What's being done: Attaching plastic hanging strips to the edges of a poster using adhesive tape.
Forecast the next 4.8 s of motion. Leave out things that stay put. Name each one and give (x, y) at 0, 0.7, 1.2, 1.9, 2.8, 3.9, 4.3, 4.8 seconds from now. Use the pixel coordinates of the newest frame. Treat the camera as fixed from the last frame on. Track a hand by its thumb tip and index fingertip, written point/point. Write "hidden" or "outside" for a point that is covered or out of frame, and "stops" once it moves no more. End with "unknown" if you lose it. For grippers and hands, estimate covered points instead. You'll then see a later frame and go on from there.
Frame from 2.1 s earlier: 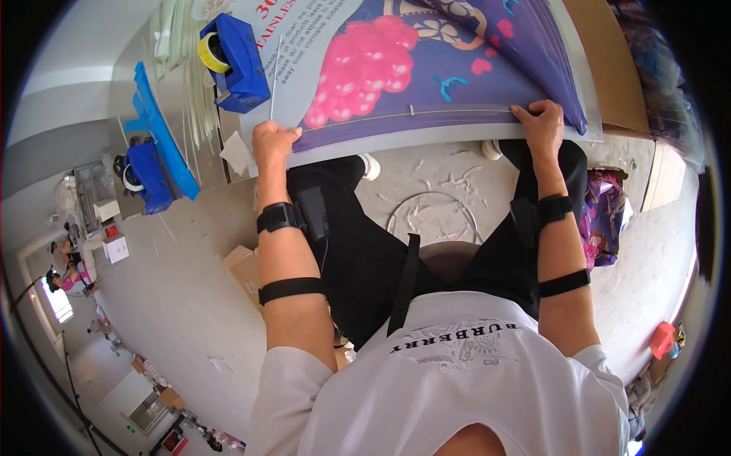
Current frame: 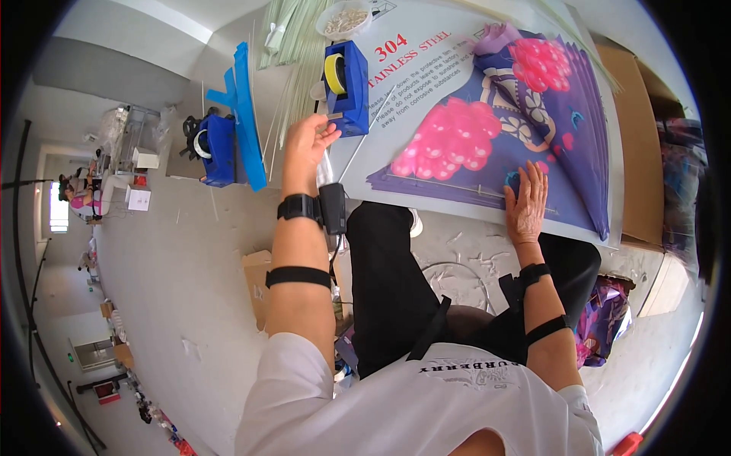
piece of clear adhesive tape: hidden hidden (323, 113) (318, 128) (416, 153) (472, 181) (471, 183) (470, 187)
left hand: (325, 116)/(324, 117) (322, 120)/(309, 115) (322, 110)/(306, 102) (329, 129)/(312, 126) (410, 156)/(404, 148) (465, 178)/(467, 174) (467, 175)/(468, 175) (472, 178)/(473, 155)

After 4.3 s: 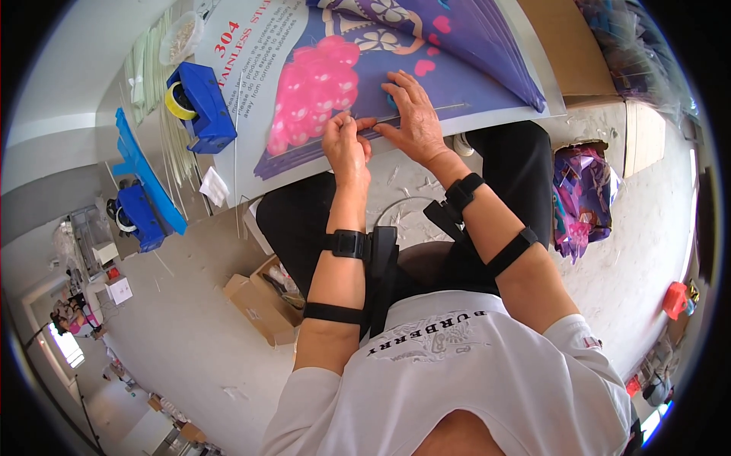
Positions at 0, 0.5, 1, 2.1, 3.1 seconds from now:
left hand: (347, 115)/(351, 114) (349, 116)/(338, 93) (345, 139)/(347, 127) (348, 138)/(350, 129) (380, 160)/(352, 116)
right hand: (382, 125)/(388, 88) (379, 125)/(386, 79) (374, 116)/(388, 76) (372, 120)/(389, 78) (375, 158)/(367, 112)

